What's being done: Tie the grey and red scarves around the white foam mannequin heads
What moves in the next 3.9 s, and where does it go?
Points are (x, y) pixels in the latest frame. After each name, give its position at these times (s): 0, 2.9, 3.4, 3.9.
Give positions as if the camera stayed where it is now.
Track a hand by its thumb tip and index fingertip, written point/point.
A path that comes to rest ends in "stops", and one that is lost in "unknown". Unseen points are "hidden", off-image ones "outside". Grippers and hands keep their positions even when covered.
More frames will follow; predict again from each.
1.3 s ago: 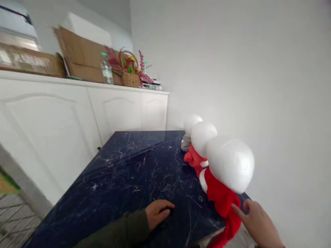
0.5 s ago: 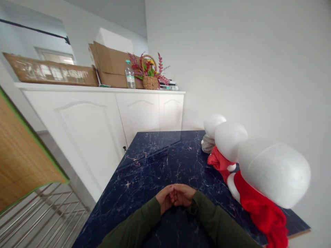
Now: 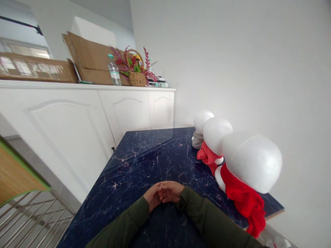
bright red scarf: (245, 200) (216, 146) (152, 173) (142, 197)
left hand: (164, 188)/(168, 184) (152, 111)/(154, 108) (107, 107)/(111, 108) (145, 157)/(142, 151)
right hand: (159, 188)/(158, 189) (230, 126)/(229, 116) (168, 219)/(156, 182) (162, 218)/(155, 215)

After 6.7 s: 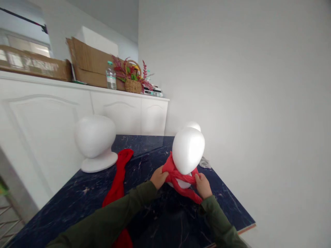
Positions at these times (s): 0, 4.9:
coral red scarf: (181, 179) (129, 174)
left hand: (168, 173)/(173, 169) (142, 216)/(153, 209)

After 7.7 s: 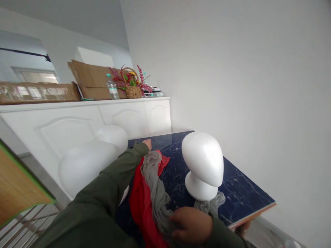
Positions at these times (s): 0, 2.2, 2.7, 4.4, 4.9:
white foam mannequin head: (203, 164) (203, 164) (203, 164) (203, 164) outside
left hand: (153, 145)/(155, 141) outside/(176, 242) (188, 221)/(187, 201) unknown
right hand: (174, 235)/(170, 227) (177, 247)/(165, 234) (182, 212)/(176, 211) (184, 209)/(180, 206) outside/(105, 221)

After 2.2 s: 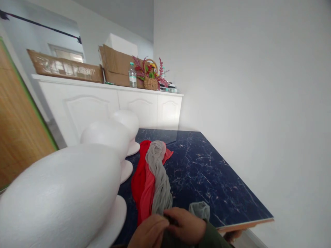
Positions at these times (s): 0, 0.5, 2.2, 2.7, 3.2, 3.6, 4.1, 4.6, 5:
white foam mannequin head: (61, 201) (61, 201) (61, 201) (69, 205) (182, 142) (195, 152) stops
grey scarf: (161, 183) (161, 183) (161, 183) (161, 183) (161, 183) (161, 183) (161, 183) (159, 172) (160, 175)
left hand: (163, 230)/(171, 224) (182, 212)/(185, 194) unknown
right hand: (170, 230)/(161, 216) (179, 202)/(173, 200) (182, 200)/(178, 196) outside/(117, 187) (191, 169)/(195, 149) (204, 168)/(203, 160) (159, 188)/(167, 170) (167, 166)/(163, 174) (167, 177)/(170, 191)

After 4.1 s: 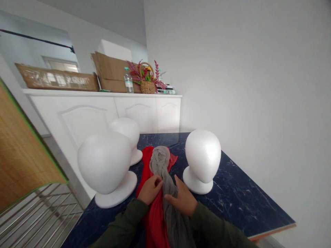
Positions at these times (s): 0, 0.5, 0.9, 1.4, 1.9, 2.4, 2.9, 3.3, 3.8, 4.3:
grey scarf: (171, 193) (174, 187) (176, 190) (193, 192) (205, 190) (198, 201) (203, 206) (193, 221) (188, 178) (229, 145)
left hand: (162, 182)/(161, 184) (159, 184)/(159, 177) (163, 181)/(164, 167) (163, 174)/(163, 175) (168, 176)/(173, 177) (186, 175)/(191, 177) (184, 171)/(186, 177) (196, 197)/(194, 197) (144, 122)/(149, 126) (160, 120)/(160, 123)
right hand: (168, 201)/(173, 180) (173, 174)/(170, 184) (175, 189)/(180, 206) (231, 203)/(218, 206) (238, 193)/(231, 195) (228, 235)/(211, 188) (208, 195)/(203, 203) (191, 211)/(184, 194) outside/(216, 238) unknown

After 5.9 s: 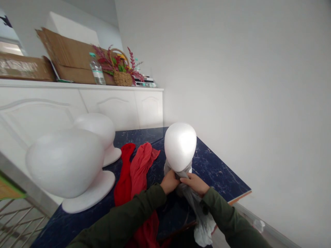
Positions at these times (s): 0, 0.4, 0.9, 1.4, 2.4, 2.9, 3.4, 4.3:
white foam mannequin head: (68, 167) (68, 167) (68, 167) (68, 167) (68, 167) (68, 167) (68, 167) (117, 168)
white foam mannequin head: (180, 149) (180, 149) (181, 150) (192, 121) (190, 124) stops
grey scarf: (189, 192) (189, 184) (182, 190) (192, 159) (191, 155) stops
right hand: (180, 179)/(179, 181) (197, 169)/(200, 172) (187, 180)/(187, 166) (193, 139)/(193, 134) (205, 152)/(203, 153) (149, 215)/(147, 199) (151, 213)/(148, 198) (166, 187)/(170, 169)

